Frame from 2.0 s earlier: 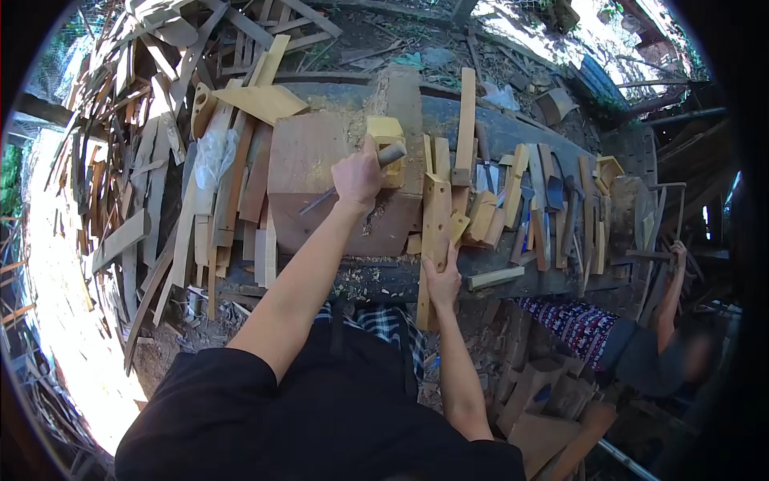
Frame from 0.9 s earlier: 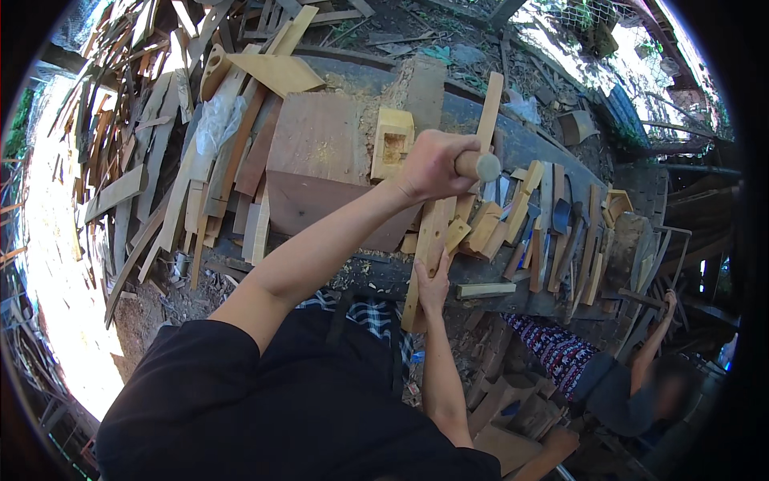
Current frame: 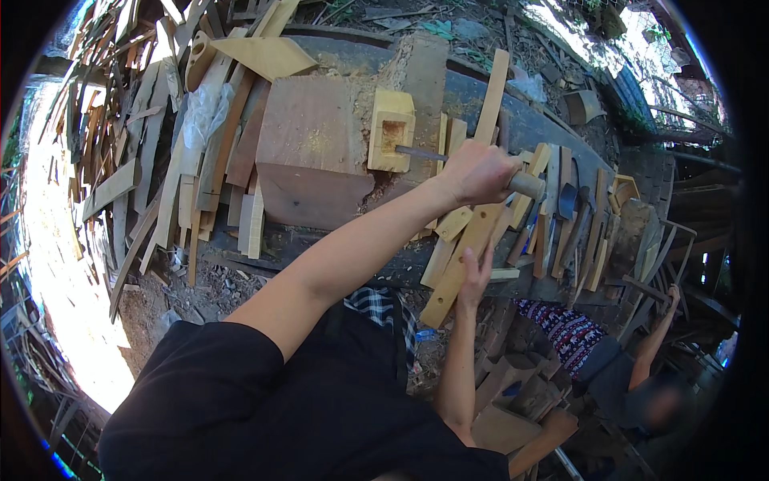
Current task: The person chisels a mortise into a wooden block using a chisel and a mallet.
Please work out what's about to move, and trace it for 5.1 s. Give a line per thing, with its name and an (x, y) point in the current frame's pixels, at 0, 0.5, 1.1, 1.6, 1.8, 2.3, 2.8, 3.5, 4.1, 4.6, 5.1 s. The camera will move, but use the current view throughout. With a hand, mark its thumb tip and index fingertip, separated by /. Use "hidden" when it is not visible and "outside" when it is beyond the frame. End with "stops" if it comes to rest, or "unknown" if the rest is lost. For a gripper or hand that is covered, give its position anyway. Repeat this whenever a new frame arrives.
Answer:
wooden-handled chisel: (471, 168) (474, 160) (414, 122) (353, 91) (402, 86) (490, 159) (461, 181) (446, 168) (419, 83) (457, 106) (466, 176)
long wooden mallet bar with holes: (464, 259) (561, 247) (483, 190) (445, 187) (449, 188) (476, 235) (540, 235) (521, 251) (509, 256) (508, 243) (518, 238)
yellow wooden block with mortise: (392, 131) (392, 131) (395, 149) (381, 133) (398, 122) (389, 129) (389, 129) (385, 127) (392, 132) (385, 117) (386, 126)
left hand: (508, 189)/(506, 173) (505, 176)/(506, 162) (471, 58)/(459, 61) outside/(338, 9) (410, 17)/(398, 34) (518, 171)/(527, 147) (491, 204)/(497, 192) (465, 190)/(477, 182) (461, 53)/(443, 56) (498, 110)/(480, 98) (491, 194)/(501, 182)
right hand: (470, 250)/(487, 233) (553, 260)/(567, 237) (484, 195)/(509, 189) (434, 197)/(460, 181) (443, 195)/(461, 184) (493, 216)/(479, 204) (544, 250)/(533, 227) (499, 258)/(504, 234) (503, 270)/(509, 255) (497, 262)/(510, 243) (509, 253)/(516, 234)

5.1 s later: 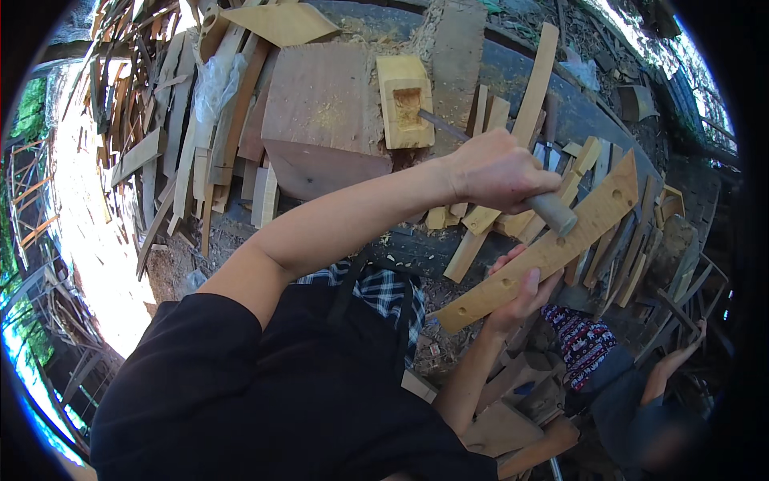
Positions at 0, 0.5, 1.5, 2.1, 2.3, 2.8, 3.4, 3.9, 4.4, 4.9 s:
wooden-handled chisel: (499, 168) (492, 157) (508, 145) (479, 180) (471, 184) (489, 168) (499, 156) (511, 129) (509, 121) (488, 114)
long wooden mallet bar with holes: (550, 250) (550, 253) (551, 260) (557, 260) (552, 259) (556, 254) (559, 257) (571, 222) (575, 218) (524, 230)
left hand: (526, 195)/(539, 183) (518, 180)/(522, 168) (540, 171)/(553, 156) (500, 213)/(514, 200) (487, 219)/(502, 206) (515, 192)/(521, 181) (521, 178)/(537, 164) (548, 149)/(556, 135) (547, 139)/(543, 125) (475, 34)/(449, 31)

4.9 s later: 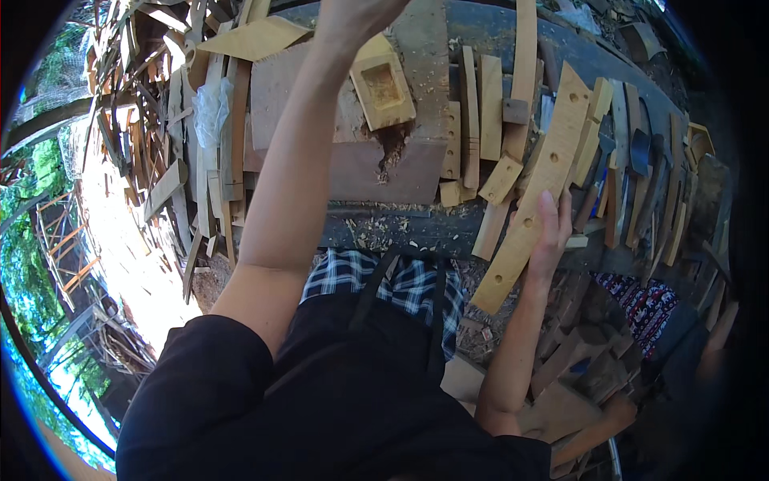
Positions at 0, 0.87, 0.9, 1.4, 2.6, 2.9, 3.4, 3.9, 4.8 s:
wooden-handled chisel: (461, 68) (393, 67) (425, 87) (458, 147) (495, 105) (483, 57) (398, 9) (485, 135) (493, 91)
long wooden mallet bar with holes: (541, 190) (527, 204) (529, 205) (535, 211) (583, 202) (574, 208) (555, 210) (547, 228) (609, 257)
left hand: outside (436, 68)/(430, 38) (458, 92)/(455, 65) (506, 154)/(484, 149) (539, 133)/(539, 111) (529, 58)/(520, 49) outside (516, 161)/(526, 143) (540, 108)/(536, 85)
right hand: (547, 195)/(548, 177) (526, 217)/(535, 194) (527, 217)/(536, 195) (538, 222)/(546, 204) (571, 249)/(595, 201) (563, 233)/(573, 198) (542, 237)/(556, 214) (540, 244)/(549, 219) (597, 275)/(604, 230)

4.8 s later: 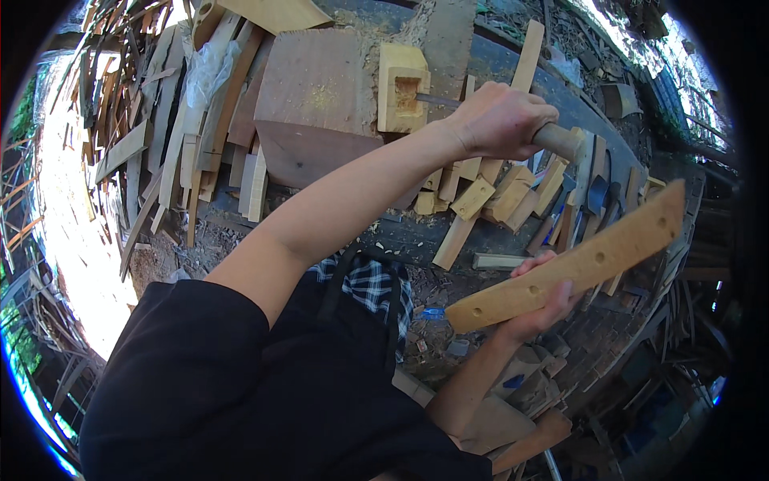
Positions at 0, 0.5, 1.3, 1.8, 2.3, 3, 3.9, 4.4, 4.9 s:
wooden-handled chisel: (502, 123) (499, 122) (437, 9) (464, 37) (504, 120) (491, 123) (442, 21) (503, 121) (502, 116)
long wooden mallet bar with holes: (574, 269) (567, 215) (524, 244) (512, 243) (536, 243) (569, 204) (538, 240) (584, 255) (566, 195)
left hand: (537, 145)/(540, 127) (534, 143)/(536, 128) outside/(468, 1) (509, 37)/(487, 36) (538, 132)/(536, 113) (525, 146)/(526, 134) (482, 4)/(459, 16) (537, 141)/(539, 126) (533, 133)/(533, 122)
right hand: (566, 281)/(570, 249) (581, 249)/(572, 220) (522, 253)/(530, 237) (509, 252)/(517, 236) (531, 262)/(539, 243) (571, 237)/(575, 204) (536, 257)/(534, 240) (575, 264)/(571, 235) (579, 211)/(576, 191)

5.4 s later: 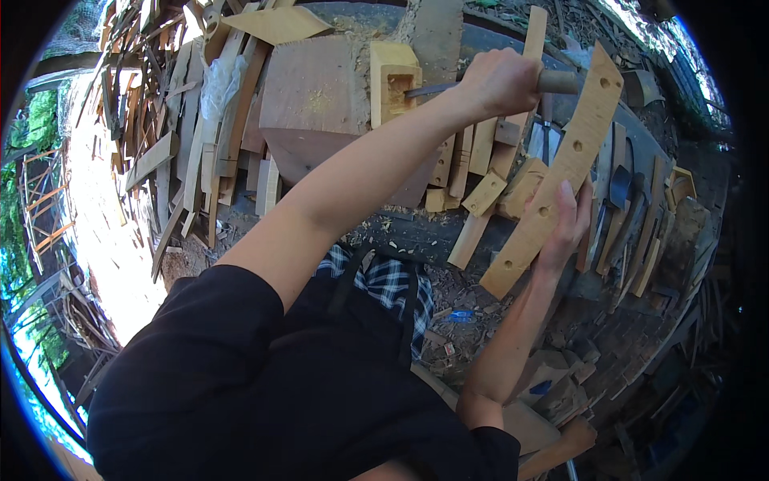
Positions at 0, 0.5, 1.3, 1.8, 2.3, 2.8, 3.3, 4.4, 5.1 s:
wooden-handled chisel: (495, 83) (405, 36) (475, 131) (476, 109) (484, 104) (467, 70) (420, 49) (495, 112) (330, 15)
long wooden mallet bar with holes: (565, 176) (545, 232) (534, 222) (566, 226) (618, 224) (590, 217) (561, 233) (562, 203) (537, 226)
left hand: (526, 86)/(522, 79) outside (503, 153)/(499, 137) (503, 135)/(507, 113) (516, 126)/(518, 104) (500, 75)/(491, 66) (462, 40)/(447, 44) (528, 129)/(527, 117) outside
right hand: (573, 189)/(567, 176) (551, 237)/(553, 222) (531, 237)/(549, 220) (560, 241)/(569, 221) (581, 246)/(592, 195) (571, 238)/(585, 201) (550, 254)/(565, 230) (559, 231)/(570, 205) (529, 240)/(545, 221)

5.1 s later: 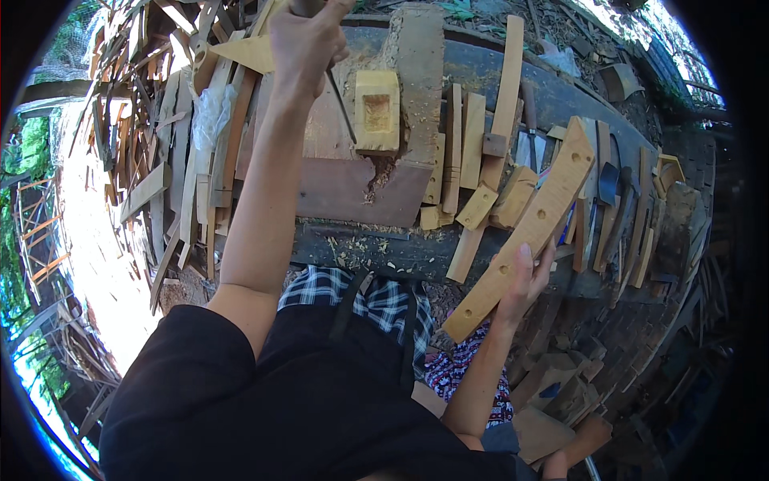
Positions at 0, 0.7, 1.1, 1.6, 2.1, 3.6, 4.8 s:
wooden-handled chisel: (317, 42) (352, 123) (378, 82) (461, 161) (464, 160) (458, 72) (484, 109)
long wooden mallet bar with holes: (531, 233) (529, 241) (533, 240) (540, 241) (586, 272) (542, 256) (589, 228)
left hand: outside/(341, 11) (381, 110)/(362, 103) (416, 89)/(405, 75) (503, 180)/(486, 168) (489, 186)/(500, 170) (498, 73)/(484, 71) (522, 116)/(521, 105)
right hand: (524, 247)/(538, 227) (525, 258)/(538, 235) (527, 255)/(545, 231) (533, 254)/(551, 233) (552, 292)/(579, 251) (523, 279)/(551, 255) (568, 243)/(576, 211)

